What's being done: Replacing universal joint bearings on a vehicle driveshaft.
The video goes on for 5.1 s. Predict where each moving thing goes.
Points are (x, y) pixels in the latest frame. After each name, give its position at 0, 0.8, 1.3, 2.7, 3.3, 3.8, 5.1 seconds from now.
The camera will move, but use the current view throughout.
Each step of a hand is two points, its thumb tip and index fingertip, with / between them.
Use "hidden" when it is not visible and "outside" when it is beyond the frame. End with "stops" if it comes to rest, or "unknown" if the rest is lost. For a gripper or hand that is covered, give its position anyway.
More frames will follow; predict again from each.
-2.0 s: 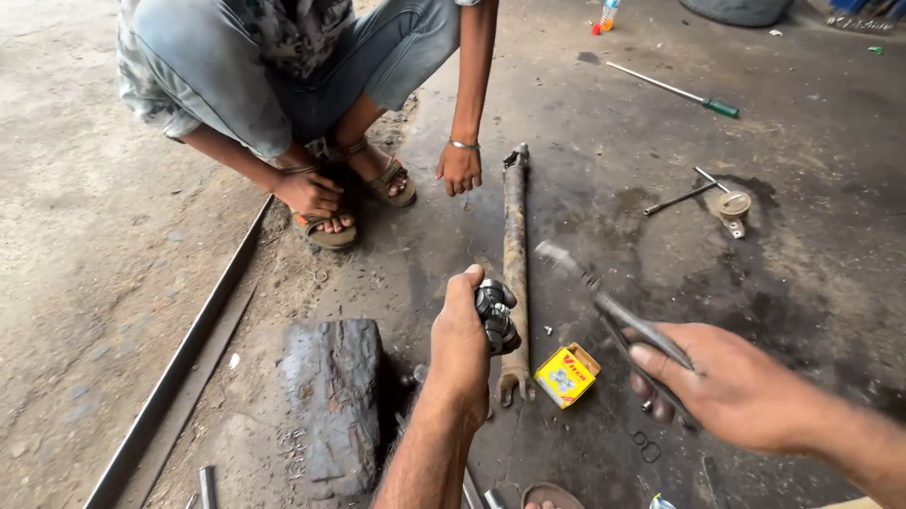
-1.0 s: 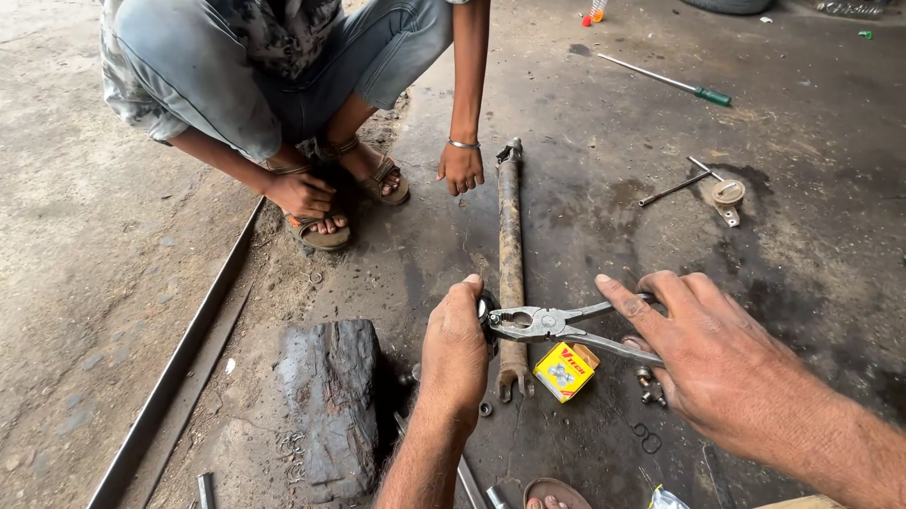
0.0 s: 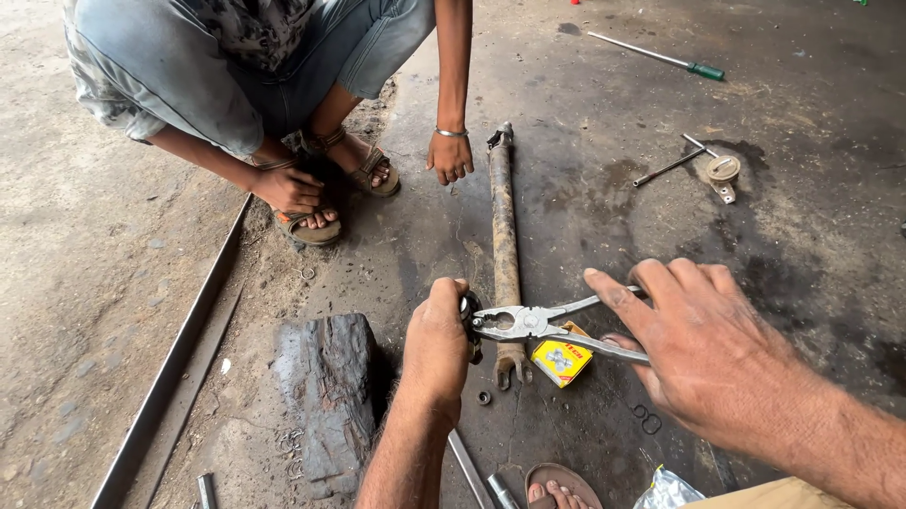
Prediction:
steel combination pliers: (546, 324) (545, 326) (548, 334) (554, 348) (553, 314) (602, 354) (546, 333)
new shiny universal joint cross: (470, 320) (471, 323) (474, 324) (485, 332) (417, 305) (422, 312) (472, 316)
left hand: (450, 282)/(475, 311) (452, 283)/(475, 311) (457, 288)/(479, 315) (478, 295)/(477, 319) (386, 263)/(423, 276) (385, 279)/(452, 273) (455, 287)/(466, 317)
right hand: (631, 370)/(601, 286) (627, 362)/(601, 278) (638, 390)/(620, 310) (621, 403)/(603, 330) (627, 352)/(604, 280) (655, 377)/(655, 326) (633, 387)/(603, 310)

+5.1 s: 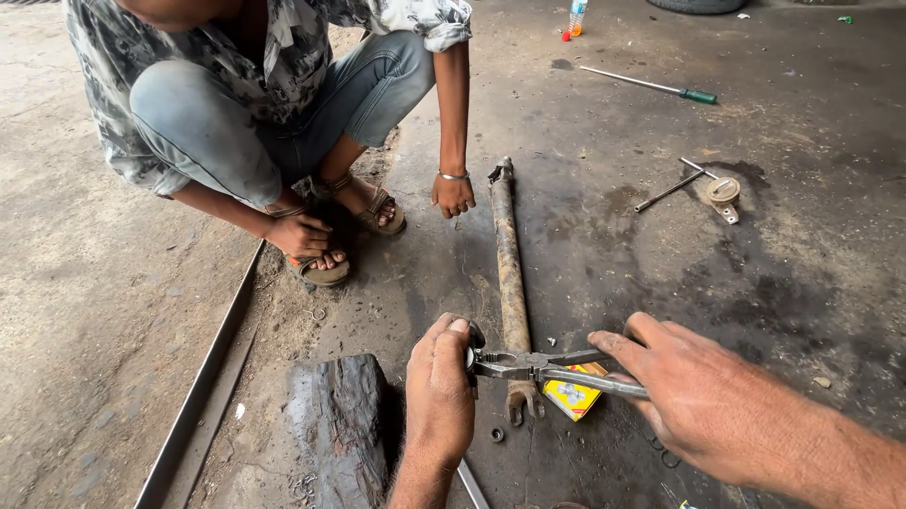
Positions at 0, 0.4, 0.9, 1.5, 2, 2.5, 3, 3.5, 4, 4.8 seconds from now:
steel combination pliers: (546, 368) (550, 370) (552, 375) (564, 363) (604, 394) (635, 418) (659, 437) (610, 506) (608, 508) (597, 441)
new shiny universal joint cross: (474, 353) (477, 355) (481, 357) (441, 350) (512, 413) (549, 445) (543, 468) (512, 444) (488, 457) (522, 394)
left hand: (457, 327)/(469, 354) (463, 328)/(473, 354) (464, 329)/(474, 358) (410, 320)/(441, 323) (507, 419)/(492, 396) (535, 445)/(522, 435) (508, 452)/(511, 455) (526, 448)/(504, 415) (476, 420)/(483, 437) (547, 385)/(513, 383)
right hand: (634, 418)/(602, 342) (630, 418)/(603, 351) (637, 420)/(612, 355) (642, 386)/(609, 321) (696, 471)/(692, 458) unknown

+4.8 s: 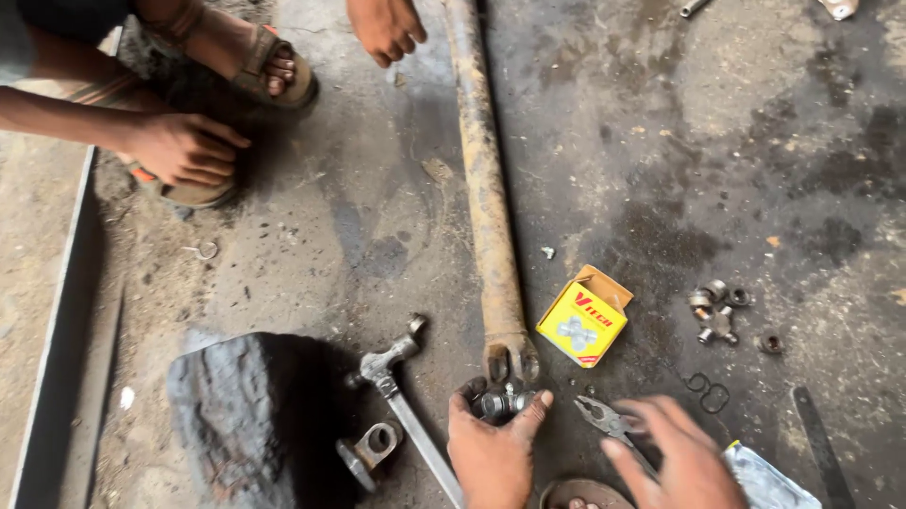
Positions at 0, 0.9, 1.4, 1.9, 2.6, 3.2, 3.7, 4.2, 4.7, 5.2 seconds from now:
new shiny universal joint cross: (503, 404) (537, 465) (530, 472) (534, 471) (525, 482) (530, 478) (559, 473) stops
left hand: (544, 394)/(490, 379) (507, 460)/(519, 453) (501, 473)/(510, 453) (509, 469)/(512, 453) (514, 471)/(504, 445) (507, 465)/(516, 456) (510, 468)/(517, 457) (528, 484)/(524, 462) (534, 501)/(530, 460) (522, 484)/(522, 461)
right hand: (611, 445)/(624, 400) (556, 480)/(551, 440) (567, 463)/(559, 435) (561, 465)/(554, 457) (564, 470)/(553, 464) (563, 475)/(540, 453) (563, 502)/(540, 440) (573, 489)/(554, 429) (578, 484)/(558, 426) (585, 492)/(561, 431)

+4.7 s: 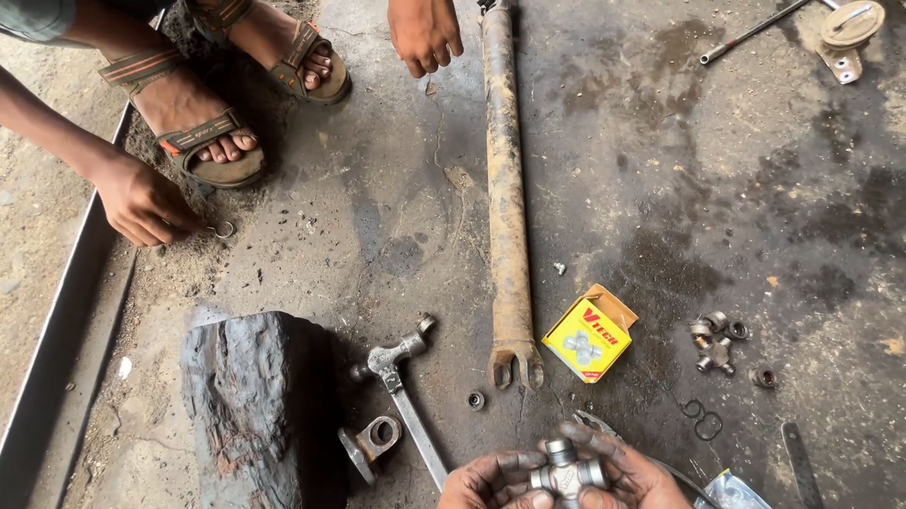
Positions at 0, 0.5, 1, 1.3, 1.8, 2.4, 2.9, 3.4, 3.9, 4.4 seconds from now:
new shiny universal joint cross: (566, 475) (562, 484) (572, 483) (570, 485) (642, 453) (611, 470) (594, 460) (581, 464) (548, 485) (507, 460)
steel bearing cap with red grease: hidden hidden (544, 487) (543, 489) (498, 466) (504, 469) (492, 457) (488, 451) (484, 446) (446, 424)
steel bearing cap with red grease: hidden hidden (599, 482) (597, 482) (671, 451) (638, 465) (620, 459) (630, 460) (639, 461) (649, 462)
left hand: (541, 499)/(538, 461) (527, 483)/(526, 463) (549, 497)/(538, 470) (544, 505)/(531, 474) (483, 475)/(487, 441) (489, 475)/(494, 442) (483, 460)/(486, 433) (557, 477)/(539, 417) (527, 482)/(532, 444) (499, 471)/(501, 416)
right hand: (584, 488)/(566, 431) (588, 498)/(567, 438) (580, 489)/(568, 443) (578, 486)/(570, 438) (661, 455)/(641, 408) (633, 473)/(605, 423) (611, 471)/(608, 423) (614, 456)/(589, 441) (586, 487)/(575, 470) (647, 466)/(642, 448)

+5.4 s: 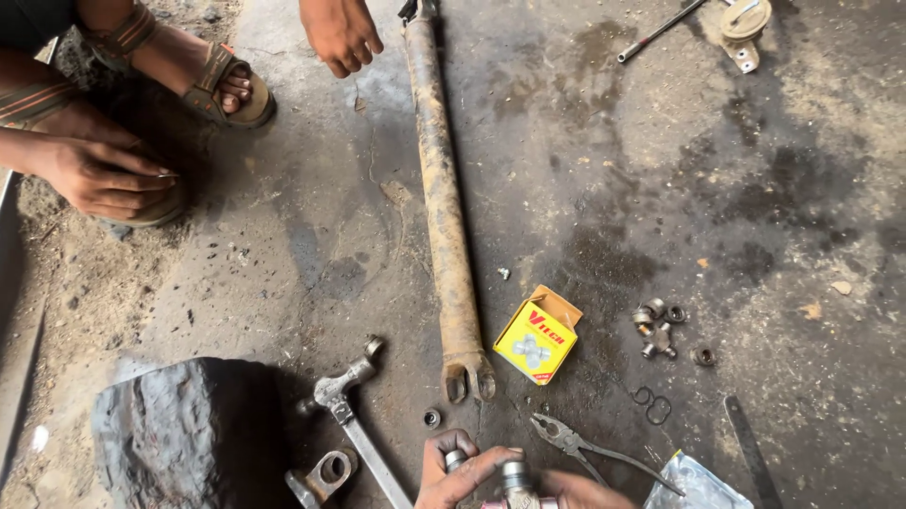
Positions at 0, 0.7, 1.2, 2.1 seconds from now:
new shiny universal joint cross: (518, 495) (559, 442) (538, 343) (535, 352)
steel bearing cap with red grease: (454, 460) (430, 463) (412, 466) (457, 488)
left hand: (496, 489)/(509, 455) (518, 456)/(497, 407) (408, 497)/(401, 449) outside/(441, 487)
right hand: (561, 498)/(547, 464) (575, 451)/(548, 420) (524, 377)/(538, 327) (470, 495)/(460, 476)

